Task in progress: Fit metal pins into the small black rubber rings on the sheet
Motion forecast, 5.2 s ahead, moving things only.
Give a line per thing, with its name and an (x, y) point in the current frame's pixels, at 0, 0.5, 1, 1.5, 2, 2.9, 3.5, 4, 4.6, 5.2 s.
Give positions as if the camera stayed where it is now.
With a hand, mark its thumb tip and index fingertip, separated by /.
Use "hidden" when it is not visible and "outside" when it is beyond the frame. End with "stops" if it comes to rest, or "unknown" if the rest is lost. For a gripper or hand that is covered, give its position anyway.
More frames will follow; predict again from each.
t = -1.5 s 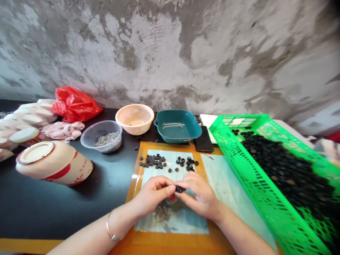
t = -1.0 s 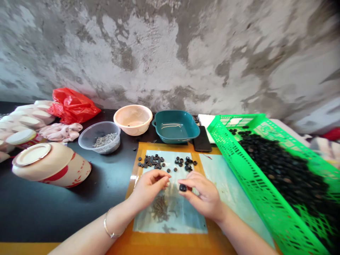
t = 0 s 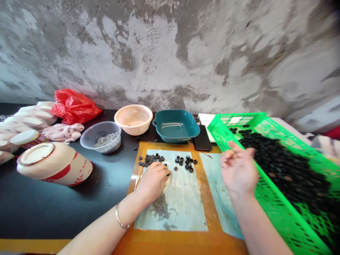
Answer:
small black rubber disc: hidden (162, 169) (171, 179) (171, 181) (170, 181) (170, 177) (170, 176) (169, 177) (172, 180) (173, 182)
black rubber ring: hidden hidden hidden hidden hidden hidden hidden (192, 171) (178, 179) (176, 183)
left hand: (168, 175)/(172, 174) (162, 171)/(166, 168) (170, 181)/(170, 178) (173, 184)/(170, 182) (173, 185)/(168, 180) (171, 181)/(169, 177) (172, 180)/(168, 176) (173, 180)/(169, 175) (175, 184)/(171, 179) (174, 186)/(171, 182)
right hand: (241, 152)/(225, 148) (166, 188)/(167, 190) (174, 176)/(175, 177) (173, 178)/(175, 181) (174, 177)/(176, 181) (175, 177)/(174, 180) (182, 173)/(180, 168) (192, 174)/(191, 173) (179, 183)/(175, 177) (177, 186)/(176, 182)

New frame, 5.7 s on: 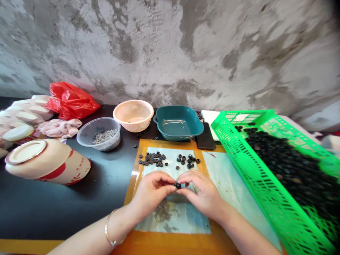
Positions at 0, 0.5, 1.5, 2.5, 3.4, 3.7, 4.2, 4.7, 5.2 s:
black rubber ring: (178, 186) (179, 186) (176, 187) (175, 194) (176, 192) (178, 192) (179, 196) stops
left hand: (176, 188)/(174, 183) (176, 189)/(174, 184) (176, 182)/(173, 185) (178, 184)/(172, 193) (179, 185)/(176, 190) (177, 186)/(177, 178) (186, 210)/(183, 190) (181, 199)/(182, 186) (179, 194)/(176, 191)
right hand: (179, 189)/(179, 185) (179, 189)/(179, 185) (177, 191)/(176, 185) (174, 198)/(169, 191) (176, 196)/(169, 181) (177, 198)/(172, 187) (176, 204)/(181, 198) (177, 201)/(178, 195) (179, 204)/(172, 188)

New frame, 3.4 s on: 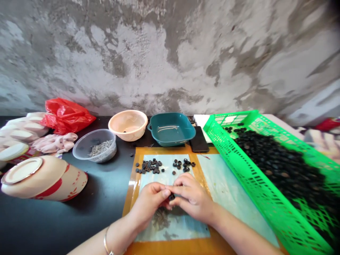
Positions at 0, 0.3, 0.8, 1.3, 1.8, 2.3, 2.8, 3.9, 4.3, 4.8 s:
left hand: (174, 189)/(172, 196) (172, 191)/(173, 184) (182, 214)/(179, 194) (176, 203)/(177, 191) (174, 198)/(172, 196) (178, 209)/(178, 187) (181, 212)/(180, 195) (157, 175)/(163, 171) (157, 177)/(161, 177) (166, 181)/(167, 177)
right hand: (171, 201)/(164, 187) (172, 203)/(168, 192) (172, 209)/(177, 203) (173, 206)/(174, 199) (174, 209)/(167, 193) (174, 207)/(174, 199) (174, 209)/(177, 205) (171, 195)/(168, 196) (164, 206)/(165, 205) (172, 186)/(169, 186)

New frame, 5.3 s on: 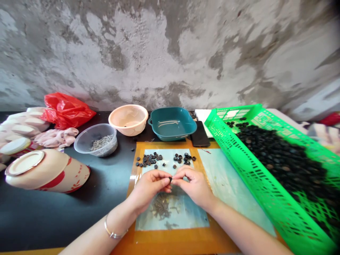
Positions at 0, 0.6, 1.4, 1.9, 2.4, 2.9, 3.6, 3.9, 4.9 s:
small black rubber disc: (170, 179) (171, 186) (168, 178) (167, 176) (168, 178) (169, 180) (169, 182) hidden hidden
black rubber ring: hidden hidden (180, 171) (176, 175) (173, 182) (172, 181) (172, 185) stops
left hand: (173, 180)/(171, 178) (174, 188)/(171, 185) (170, 178)/(168, 177) (169, 177)/(167, 175) (170, 181)/(168, 177) (171, 181)/(169, 178) (171, 183)/(168, 185) stops
right hand: (172, 180)/(174, 182) (167, 194)/(177, 189) (182, 175)/(177, 170) (176, 179)/(173, 172) (175, 185)/(171, 178) (174, 185)/(171, 178) (173, 187)/(170, 183) (173, 190)/(169, 182) (175, 189)/(172, 182)

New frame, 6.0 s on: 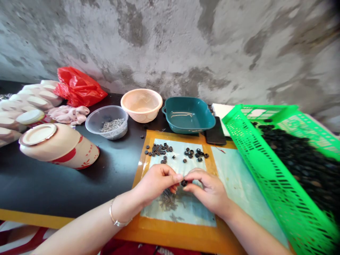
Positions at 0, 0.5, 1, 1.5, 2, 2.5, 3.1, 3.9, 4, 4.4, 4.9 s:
black rubber ring: (184, 183) (185, 183) (186, 186) (187, 185) (189, 180) (186, 182) (188, 180) (196, 180) (208, 169) hidden hidden
left hand: (186, 178)/(177, 184) (188, 181)/(185, 183) (189, 183)/(188, 184) (188, 182)/(186, 187) (189, 183)/(190, 172) (184, 189)/(187, 186) (188, 189)/(188, 175) (175, 159)/(174, 162) (170, 156)/(170, 157) (166, 163)/(167, 160) (165, 166)/(171, 164)
right hand: (185, 184)/(184, 182) (186, 186)/(186, 181) (186, 190)/(187, 185) (188, 191)/(180, 176) (188, 183)/(184, 175) (187, 184)/(184, 181) (189, 182)/(186, 177) (194, 182)/(190, 176) (208, 172)/(203, 165) (225, 166)/(214, 163) (176, 187)/(176, 191)

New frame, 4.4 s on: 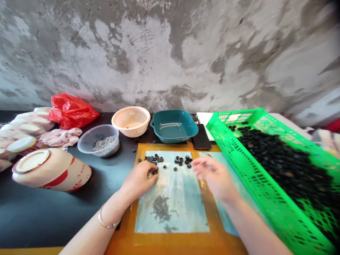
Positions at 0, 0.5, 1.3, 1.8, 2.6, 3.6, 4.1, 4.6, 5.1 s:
small black rubber disc: (155, 172) (156, 175) (160, 174) (167, 178) (168, 182) (170, 181) (168, 180) (170, 180) (166, 175)
black rubber ring: hidden hidden hidden hidden hidden hidden (186, 169) (170, 188) (169, 188)
left hand: (156, 173)/(158, 170) (157, 177)/(162, 174) (159, 176)/(163, 175) (166, 180)/(169, 178) (170, 185)/(169, 184) (170, 184)/(169, 180) (169, 183)/(168, 178) (170, 185)/(169, 180) (166, 178)/(164, 174)
right hand: (204, 168)/(196, 167) (168, 196)/(168, 200) (171, 183)/(171, 184) (171, 179)/(172, 178) (170, 180)/(172, 183) (181, 172)/(181, 174) (186, 171)/(187, 170) (179, 182)/(177, 179) (170, 193)/(168, 188)

